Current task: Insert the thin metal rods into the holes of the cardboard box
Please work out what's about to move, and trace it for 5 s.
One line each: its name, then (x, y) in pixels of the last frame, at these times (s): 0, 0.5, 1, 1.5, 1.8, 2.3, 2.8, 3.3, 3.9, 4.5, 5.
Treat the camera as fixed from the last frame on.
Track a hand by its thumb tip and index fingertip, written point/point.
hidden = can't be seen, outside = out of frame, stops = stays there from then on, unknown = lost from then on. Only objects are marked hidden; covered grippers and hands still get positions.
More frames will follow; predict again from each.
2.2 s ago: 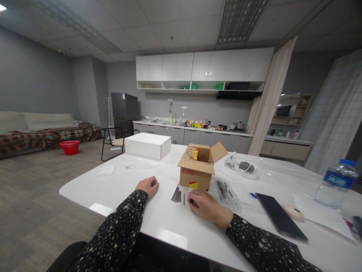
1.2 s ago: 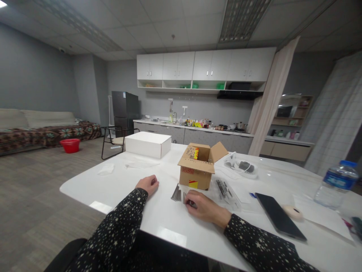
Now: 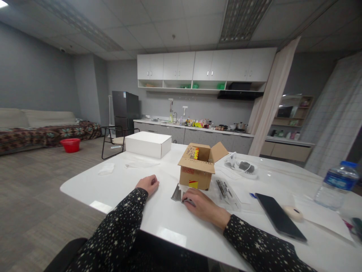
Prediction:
right hand: (186, 203)/(183, 204) (186, 203)/(183, 203) (184, 201)/(182, 201) (185, 200)/(183, 201) (187, 198)/(184, 199) (192, 187)/(193, 192) (203, 157)/(204, 159) (206, 161)/(204, 159) stops

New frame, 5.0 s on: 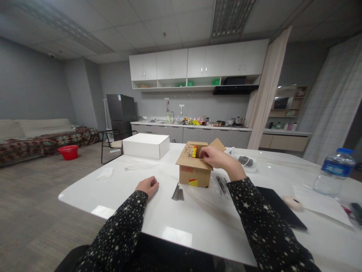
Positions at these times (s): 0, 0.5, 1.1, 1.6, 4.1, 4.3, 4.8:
right hand: (206, 159)/(201, 160) (206, 156)/(201, 158) (206, 156)/(201, 158) (205, 155)/(200, 158) (198, 160)/(199, 162) (201, 156)/(200, 159) (205, 156)/(203, 159)

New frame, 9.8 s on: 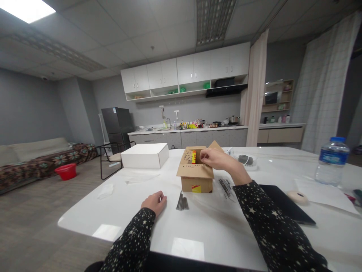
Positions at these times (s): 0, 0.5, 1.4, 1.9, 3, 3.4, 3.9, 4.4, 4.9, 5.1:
thin metal rod: hidden hidden hidden hidden (203, 159) (200, 161) (193, 171) (191, 203) stops
right hand: (204, 160)/(202, 162) (207, 160)/(205, 162) (203, 158)/(203, 160) (203, 155)/(204, 157) (204, 151)/(204, 153) (201, 152)/(202, 154) (192, 165)/(194, 168) (192, 204)/(195, 206) (193, 207)/(193, 211) (193, 207)/(194, 211)

